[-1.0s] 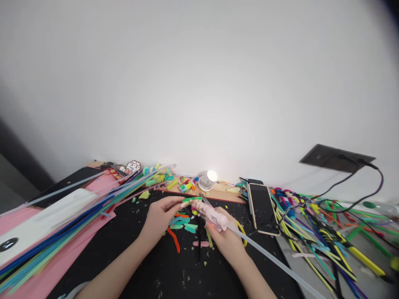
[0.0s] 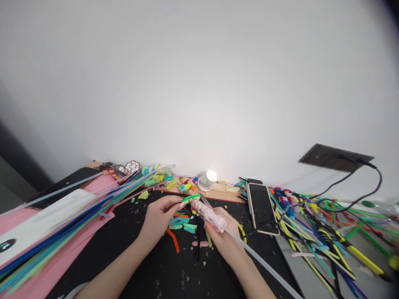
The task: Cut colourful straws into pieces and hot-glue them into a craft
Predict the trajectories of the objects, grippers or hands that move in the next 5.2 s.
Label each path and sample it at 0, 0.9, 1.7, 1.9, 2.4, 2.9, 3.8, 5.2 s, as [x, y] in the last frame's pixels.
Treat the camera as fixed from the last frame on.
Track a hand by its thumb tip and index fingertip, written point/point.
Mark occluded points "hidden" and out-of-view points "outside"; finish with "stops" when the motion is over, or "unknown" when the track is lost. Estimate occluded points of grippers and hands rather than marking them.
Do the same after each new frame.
pink hot glue gun: [210, 215] [211, 215] [214, 212] [215, 212] [217, 211] [211, 215] [219, 209] [225, 214]
green and yellow craft bundle: [190, 199] [189, 198] [189, 198] [188, 198] [188, 197] [189, 197] [172, 184] [170, 182]
left hand: [181, 204]/[182, 203] [179, 203]/[182, 202] [178, 202]/[181, 203] [178, 202]/[181, 203] [177, 201]/[180, 202] [178, 202]/[182, 204] [164, 188]/[161, 186] [162, 187]/[159, 185]
right hand: [208, 220]/[208, 222] [210, 219]/[209, 221] [211, 216]/[213, 223] [212, 216]/[210, 220] [213, 215]/[210, 215] [209, 219]/[211, 226] [225, 221]/[227, 205] [165, 269]/[156, 248]

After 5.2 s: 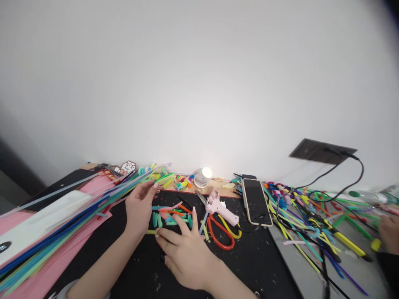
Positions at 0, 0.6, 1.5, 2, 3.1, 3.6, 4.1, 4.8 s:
green and yellow craft bundle: [165, 179] [166, 179] [177, 189] [187, 200] [179, 196] [185, 198] [187, 197] [187, 199]
short orange piece: hidden hidden [186, 209] [192, 204] [196, 197] [194, 203] stops
short yellow-green piece: [152, 233] [165, 243] [170, 243] stops
left hand: [157, 185]/[155, 182] [159, 185]/[156, 183] [170, 191]/[168, 188] [181, 199]/[180, 197] [175, 196]/[175, 192] [179, 199]/[180, 196] stops
right hand: [163, 260]/[154, 242] [173, 241]/[171, 245] [200, 212]/[193, 212] [205, 208]/[201, 208] [209, 208]/[203, 205] [206, 209]/[200, 206] [204, 213]/[197, 208] [209, 212]/[201, 210]

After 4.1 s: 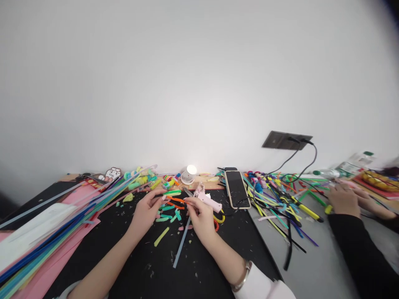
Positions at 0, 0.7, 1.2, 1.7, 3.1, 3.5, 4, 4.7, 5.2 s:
green and yellow craft bundle: [173, 194] [174, 196] [178, 197] [178, 199] [180, 197] [178, 199] [179, 201] [179, 201] [182, 202]
left hand: [168, 197]/[166, 193] [167, 197]/[167, 192] [173, 201]/[172, 195] [169, 198]/[170, 196] [174, 203]/[172, 200] [174, 204]/[169, 202] [175, 205]/[169, 204] [175, 205]/[169, 205] [177, 209]/[173, 207]
right hand: [189, 205]/[183, 202] [193, 203]/[186, 203] [192, 203]/[184, 204] [191, 204]/[183, 206] [190, 201]/[192, 201] [189, 205]/[190, 205] [189, 204]/[190, 206] [189, 201]/[190, 203] [191, 198]/[193, 199]

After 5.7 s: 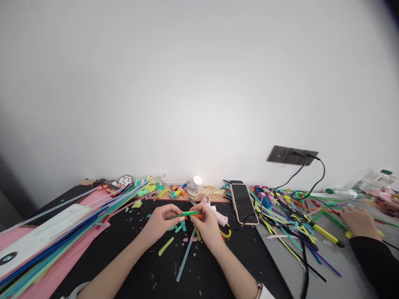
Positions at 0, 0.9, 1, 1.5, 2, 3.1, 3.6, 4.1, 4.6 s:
pink hot glue gun: [213, 212] [213, 212] [213, 212] [213, 212] [213, 212] [208, 206] [212, 201] [211, 199] [208, 200]
green and yellow craft bundle: [190, 213] [185, 211] [185, 212] [183, 212] [170, 200] hidden [162, 202] [163, 203] [164, 199]
left hand: [185, 219]/[180, 217] [182, 215]/[180, 212] [183, 218]/[181, 213] [182, 215]/[179, 216] [174, 203]/[166, 205] unknown
right hand: [191, 218]/[192, 212] [192, 216]/[192, 208] [192, 216]/[191, 210] [192, 217]/[190, 207] [205, 205]/[205, 215] [214, 218]/[212, 210] [223, 213]/[218, 205] [200, 211]/[197, 207] [213, 202]/[212, 208]

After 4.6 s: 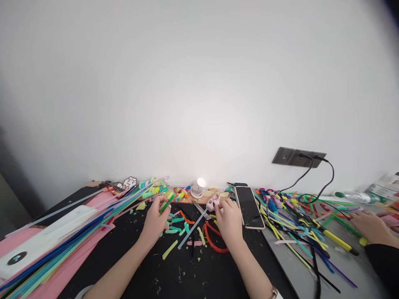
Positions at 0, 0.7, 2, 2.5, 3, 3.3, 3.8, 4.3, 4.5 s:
pink hot glue gun: [214, 203] [215, 204] [201, 210] [201, 210] [202, 209] [200, 212] [200, 212] [204, 207] [206, 206]
green and yellow craft bundle: [168, 202] [174, 200] [178, 204] [180, 202] stops
left hand: [172, 205]/[168, 203] [174, 205]/[175, 196] [177, 209]/[178, 203] [176, 208]/[174, 205] [177, 207]/[173, 207] [176, 209]/[173, 210] stops
right hand: [217, 205]/[216, 211] [220, 213]/[221, 206] [199, 218]/[193, 210] unknown

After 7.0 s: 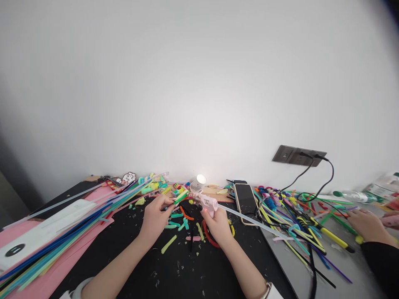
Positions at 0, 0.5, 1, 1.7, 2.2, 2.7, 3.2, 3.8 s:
pink hot glue gun: [206, 202] [210, 200] [211, 205] [216, 206] stops
green and yellow craft bundle: [181, 197] [178, 194] [174, 193] [178, 194] [180, 196] [186, 202] [192, 207] [193, 209]
short orange piece: [185, 215] [185, 215] [185, 215] [189, 202] [195, 199] [192, 205] [192, 210] [194, 208]
left hand: [176, 204]/[171, 209] [173, 202]/[168, 204] [172, 199]/[166, 203] [175, 201]/[169, 202] [175, 202]/[172, 202] [181, 206]/[178, 199] [184, 211]/[185, 205] [185, 211]/[188, 209]
right hand: [203, 209]/[201, 214] [210, 206]/[208, 205] [214, 212]/[215, 203] [198, 212]/[193, 212] [206, 208]/[196, 205] [202, 205]/[202, 207] [204, 203]/[201, 212] [204, 205]/[204, 212]

